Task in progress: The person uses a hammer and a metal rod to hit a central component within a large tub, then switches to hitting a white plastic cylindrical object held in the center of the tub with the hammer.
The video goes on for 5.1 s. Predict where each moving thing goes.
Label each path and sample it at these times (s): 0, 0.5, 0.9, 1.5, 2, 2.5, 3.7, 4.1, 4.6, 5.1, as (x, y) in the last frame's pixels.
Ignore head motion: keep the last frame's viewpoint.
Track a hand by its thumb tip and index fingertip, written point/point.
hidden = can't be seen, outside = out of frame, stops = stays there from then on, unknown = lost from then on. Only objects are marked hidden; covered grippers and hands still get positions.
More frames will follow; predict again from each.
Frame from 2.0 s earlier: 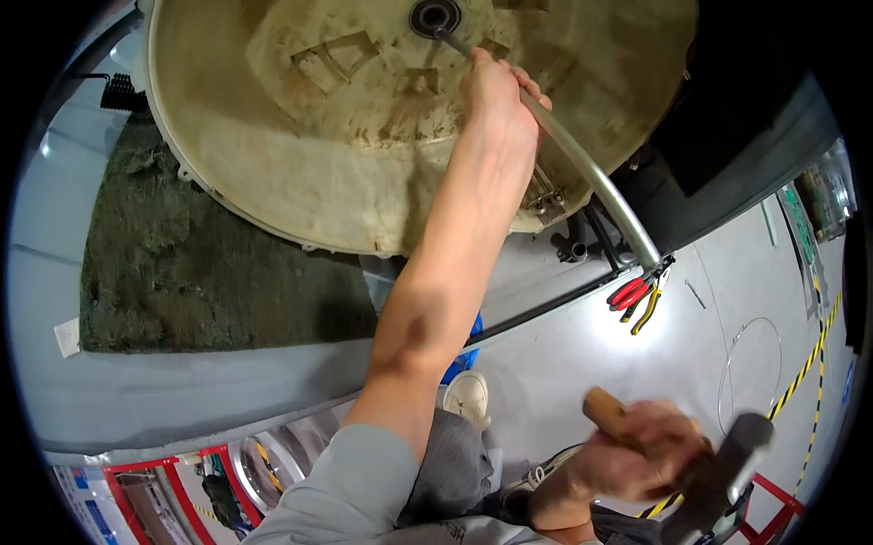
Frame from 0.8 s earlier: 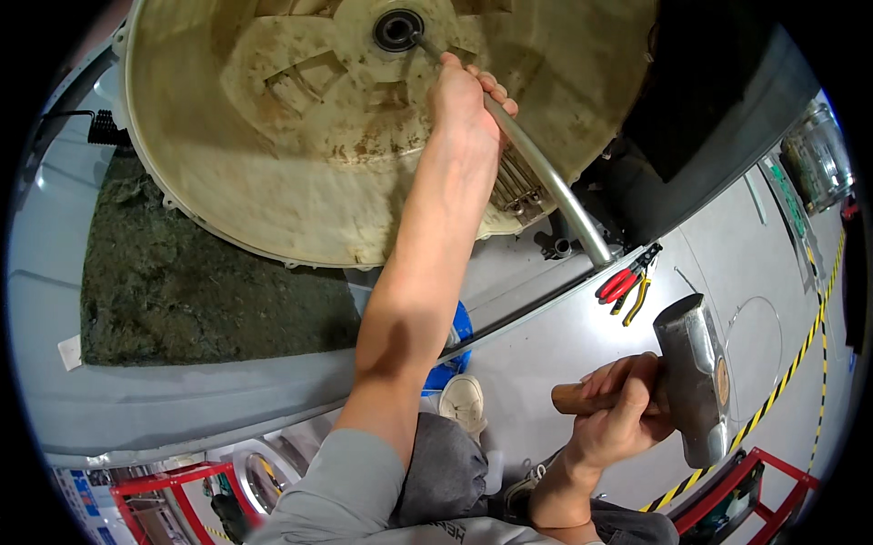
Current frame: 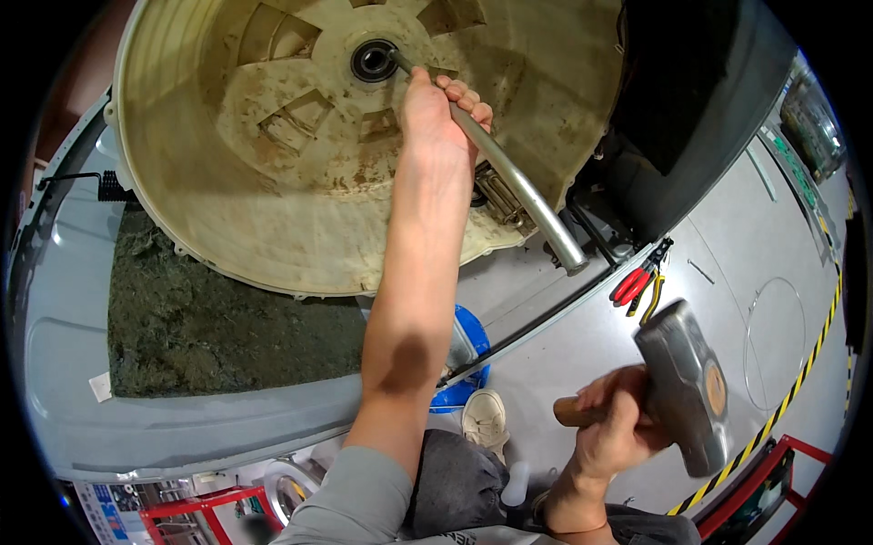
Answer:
long steel rod: (499, 161) (498, 156) (501, 151) (499, 159) (501, 150) (468, 178) (474, 151) (459, 171) (470, 160) (470, 147)
sledgehammer with short wooden handle: (668, 394) (667, 402) (636, 328) (688, 436) (661, 383) (664, 401) (643, 442) (678, 497) (644, 443) (615, 353)
left hand: (413, 69)/(441, 83) (409, 66)/(434, 77) (410, 73)/(434, 86) (422, 71)/(443, 85) (418, 65)/(441, 77) (386, 91)/(408, 104) (380, 81)/(401, 89) (371, 85)/(392, 98) (376, 85)/(395, 97) (374, 81)/(397, 88)
right hand: (626, 381)/(633, 364) (629, 377)/(618, 380) (607, 340)/(607, 349) (650, 406)/(638, 408) (600, 353)/(606, 346) (620, 379)/(619, 380) (585, 410)/(597, 399) (653, 470)/(619, 480) (586, 407)/(581, 417) (560, 359)/(569, 353)

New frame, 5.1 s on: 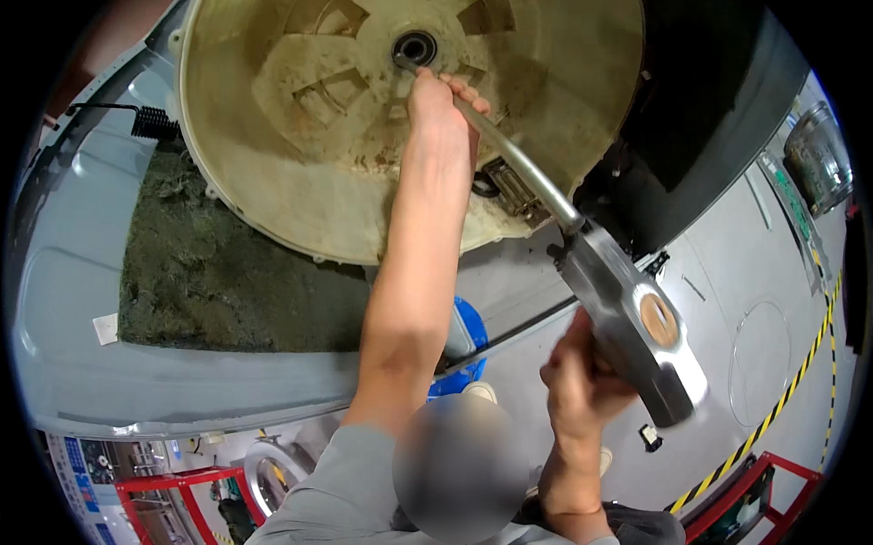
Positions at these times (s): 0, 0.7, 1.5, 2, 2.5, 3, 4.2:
long steel rod: (499, 142) (510, 131) (521, 134) (492, 157) (505, 153) (511, 141) (509, 148)
sledgehammer with short wooden handle: (628, 328) (676, 384) (716, 461) (683, 407) (699, 403) (702, 405) (687, 392)
left hand: (417, 68)/(441, 77) (427, 49)/(449, 61) (427, 52)/(453, 57) (424, 74)/(447, 80) (427, 62)/(452, 71) (429, 60)/(456, 64) (430, 64)/(458, 71)
right hand: (579, 332)/(587, 328) (643, 355)/(656, 339) (693, 449)/(657, 444) (641, 371)/(621, 393) (668, 371)/(655, 380) (672, 376)/(661, 383) (646, 367)/(660, 342)

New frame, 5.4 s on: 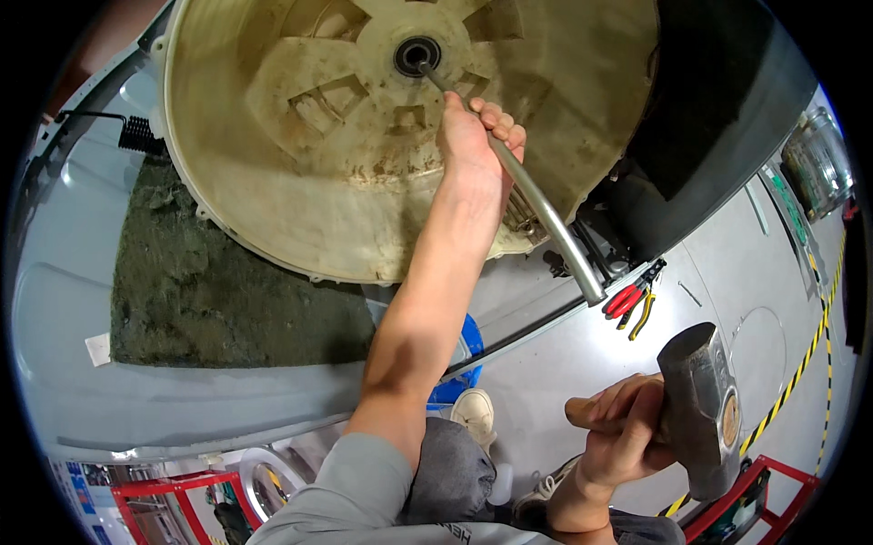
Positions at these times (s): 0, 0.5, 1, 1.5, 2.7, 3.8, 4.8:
long steel rod: (522, 180) (512, 178) (526, 175) (529, 177) (513, 178) (514, 158) (511, 162)
sledgehammer with short wooden handle: (685, 413) (692, 412) (696, 445) (665, 477) (643, 382) (687, 444) (672, 448)
left hand: (443, 95)/(474, 105) (438, 98)/(465, 108) (442, 93)/(466, 103) (445, 94)/(472, 104) (429, 97)/(455, 108) (443, 72)/(465, 86) (442, 66)/(468, 81)
right hand: (650, 384)/(646, 379) (656, 385)/(659, 373) (670, 405)/(652, 412) (624, 400)/(611, 409) (600, 356)/(605, 348) (655, 397)/(627, 413) (617, 361)/(608, 368)

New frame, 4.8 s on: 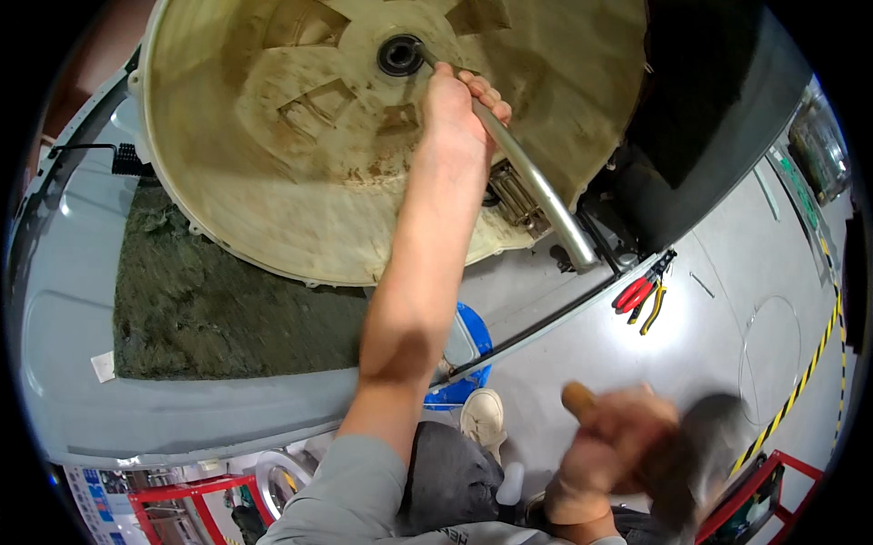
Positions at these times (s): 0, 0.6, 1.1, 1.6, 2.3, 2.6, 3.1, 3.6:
long steel rod: (516, 155) (490, 160) (476, 158) (481, 156) (494, 146) (493, 142) (496, 147) (490, 152)
sledgehammer with short wooden handle: (679, 461) (664, 432) (659, 424) (660, 432) (662, 452) (681, 474) (643, 408) (658, 410)
left hand: (440, 60)/(466, 73) (423, 67)/(445, 81) (411, 61)/(432, 73) (405, 67)/(430, 72) (411, 65)/(438, 70) (407, 63)/(436, 68) (423, 65)/(448, 70) (405, 72)/(434, 75)
right hand: (625, 367)/(617, 373) (625, 399)/(626, 391) (617, 398)/(628, 385) (617, 405)/(610, 407) (618, 416)/(610, 430) (642, 435)/(614, 449) (591, 386)/(607, 369) (609, 391)/(640, 365)

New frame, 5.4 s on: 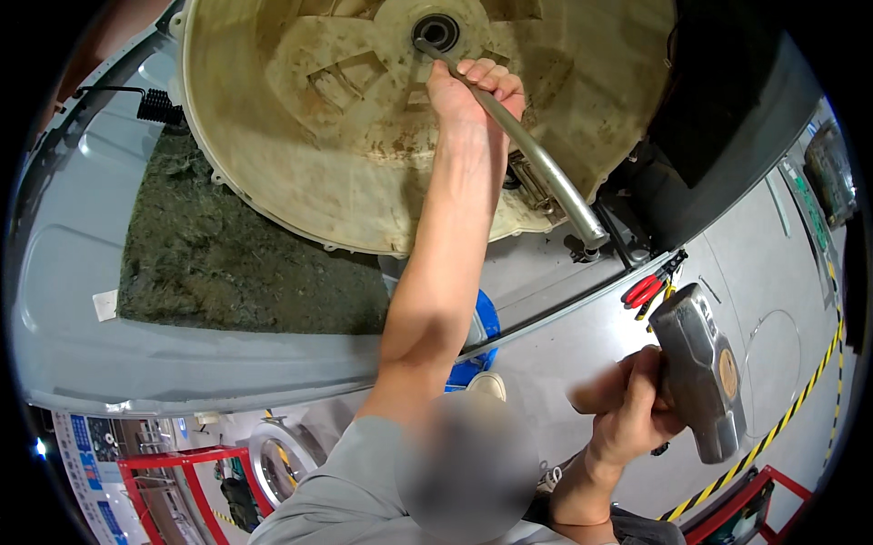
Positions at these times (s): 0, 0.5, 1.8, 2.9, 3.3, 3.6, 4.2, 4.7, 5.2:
long steel rod: (524, 140) (529, 132) (551, 138) (546, 147) (539, 144) (547, 147) (554, 150) (549, 150) (533, 137)
sledgehammer with short wooden handle: (686, 376) (678, 384) (650, 365) (710, 460) (644, 324) (690, 403) (706, 450) (686, 378) (679, 370)
left hand: (439, 64)/(465, 73) (436, 60)/(466, 67) (450, 66)/(480, 71) (458, 72)/(485, 79) (457, 76)/(481, 80) (462, 75)/(486, 78) (466, 74)/(492, 78) (467, 70)/(495, 79) (466, 54)/(488, 63)
right hand: (645, 358)/(657, 347) (628, 344)/(627, 346) (602, 338)/(617, 320) (698, 415)/(660, 433) (611, 333)/(615, 330) (660, 362)/(662, 359) (693, 408)/(657, 419) (646, 346)/(657, 330) (639, 346)/(651, 327)

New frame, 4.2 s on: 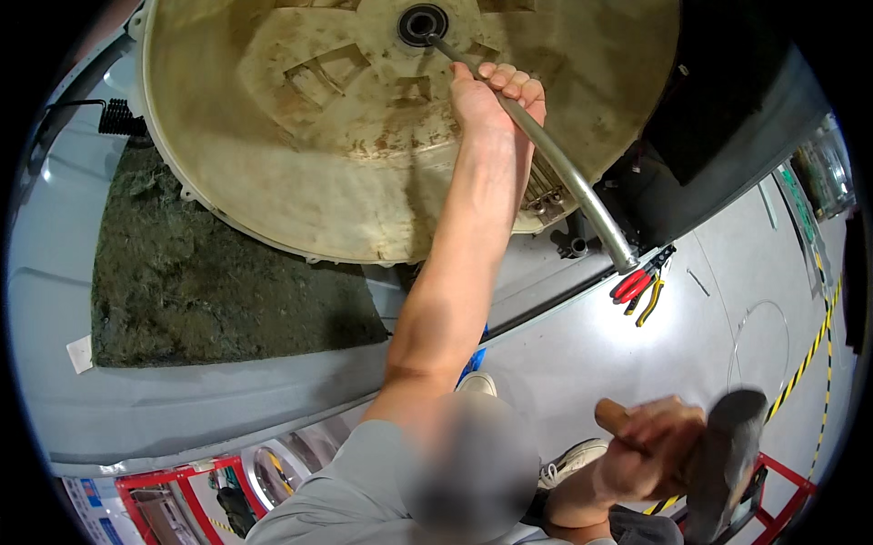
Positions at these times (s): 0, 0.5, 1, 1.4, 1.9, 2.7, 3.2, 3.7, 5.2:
long steel rod: (548, 150) (542, 149) (526, 136) (533, 132) (560, 129) (543, 129) (566, 128) (500, 153) (510, 126)
sledgehammer with short wooden handle: (707, 461) (686, 389) (680, 382) (696, 446) (735, 489) (678, 351) (708, 393) (695, 398) (683, 418)
left hand: (454, 67)/(484, 72) (455, 63)/(488, 73) (455, 45)/(481, 56) (456, 45)/(488, 52) (458, 42)/(497, 49) (451, 40)/(487, 51) (464, 43)/(502, 54) (420, 66)/(453, 77) (409, 53)/(445, 56)
right hand: (695, 422)/(660, 431) (647, 359)/(658, 343) (641, 359)/(653, 340) (669, 406)/(644, 414) (717, 462)/(681, 460) (635, 328)/(640, 321) (675, 353)/(686, 333) (665, 369)/(679, 348) (648, 378)/(639, 380)

